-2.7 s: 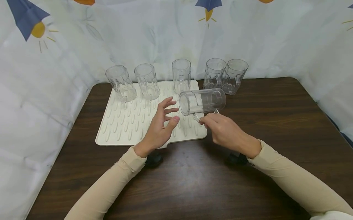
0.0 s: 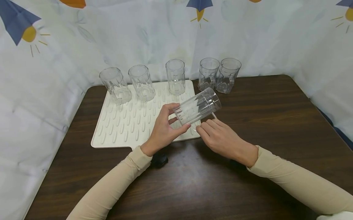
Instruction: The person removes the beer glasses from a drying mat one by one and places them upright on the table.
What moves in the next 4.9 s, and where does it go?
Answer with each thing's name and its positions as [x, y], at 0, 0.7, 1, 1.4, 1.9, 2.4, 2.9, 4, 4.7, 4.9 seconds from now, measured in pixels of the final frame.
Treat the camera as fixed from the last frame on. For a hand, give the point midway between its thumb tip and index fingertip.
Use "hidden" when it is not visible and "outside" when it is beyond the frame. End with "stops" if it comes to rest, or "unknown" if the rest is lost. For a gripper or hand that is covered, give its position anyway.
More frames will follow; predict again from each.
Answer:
clear beer mug: [197, 106] [196, 105] [195, 102] [194, 99] [195, 98] [197, 98] [198, 98] [201, 96] [203, 89] [205, 87]
left hand: [179, 116] [178, 113] [177, 111] [175, 108] [175, 107] [177, 107] [178, 107] [181, 105] [172, 104] [168, 104]
right hand: [195, 130] [195, 125] [205, 113] [215, 106] [213, 108] [208, 114] [210, 113] [215, 112] [220, 106] [222, 103]

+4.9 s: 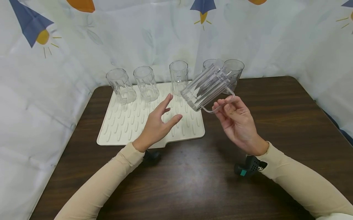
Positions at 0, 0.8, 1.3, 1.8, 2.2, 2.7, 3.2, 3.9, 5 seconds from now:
clear beer mug: [206, 87] [217, 79] [228, 76] [239, 74] [245, 76] [254, 79] [256, 79] [253, 79] [249, 78]
left hand: [170, 104] [143, 113] [125, 119] [114, 127] [113, 130] [110, 132] [110, 135] stops
right hand: [222, 103] [230, 97] [236, 94] [244, 91] [250, 93] [258, 96] [260, 95] [254, 91] [251, 90]

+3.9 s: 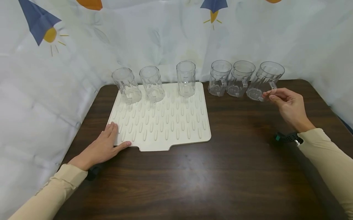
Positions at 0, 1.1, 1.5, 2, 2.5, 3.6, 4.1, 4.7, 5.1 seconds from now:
right hand: [265, 95] [261, 93] [262, 92] [282, 79] [282, 71] [224, 80] [203, 85] [192, 86] [187, 86]

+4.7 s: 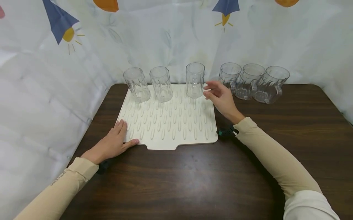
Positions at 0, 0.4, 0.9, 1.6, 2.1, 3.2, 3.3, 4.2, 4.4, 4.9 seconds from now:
clear beer mug: [195, 80] [195, 80] [195, 80] [195, 81] [194, 81] [192, 83] [192, 83] [196, 91] [196, 94] [198, 98]
right hand: [201, 87] [196, 87] [189, 89] [188, 89] [189, 90] [193, 93] [193, 94] [198, 105] [199, 108] [203, 113]

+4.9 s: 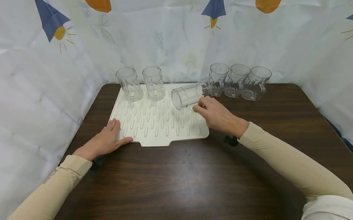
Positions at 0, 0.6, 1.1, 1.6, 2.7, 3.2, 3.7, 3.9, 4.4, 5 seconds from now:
clear beer mug: [190, 95] [193, 98] [196, 100] [201, 99] [201, 102] [201, 102] [200, 102] [199, 101] [197, 100] [197, 98]
left hand: [117, 131] [122, 125] [139, 116] [164, 109] [180, 105] [183, 108] [182, 107] [180, 106] [178, 105] [177, 103]
right hand: [195, 110] [198, 115] [201, 119] [204, 119] [202, 123] [201, 123] [200, 122] [199, 120] [199, 112] [217, 104]

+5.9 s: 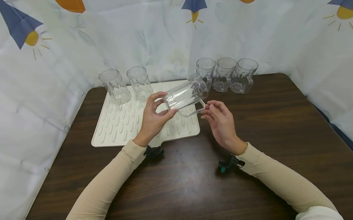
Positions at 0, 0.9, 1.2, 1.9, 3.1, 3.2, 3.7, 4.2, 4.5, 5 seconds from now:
clear beer mug: [185, 94] [190, 92] [191, 93] [192, 93] [197, 98] [196, 98] [198, 97] [203, 94] [210, 93] [224, 93]
left hand: [165, 101] [170, 99] [171, 100] [172, 99] [176, 105] [176, 105] [165, 108] [144, 110] [128, 114] [112, 122]
right hand: [204, 104] [202, 103] [205, 103] [207, 101] [211, 99] [210, 99] [210, 99] [213, 99] [219, 99] [232, 102]

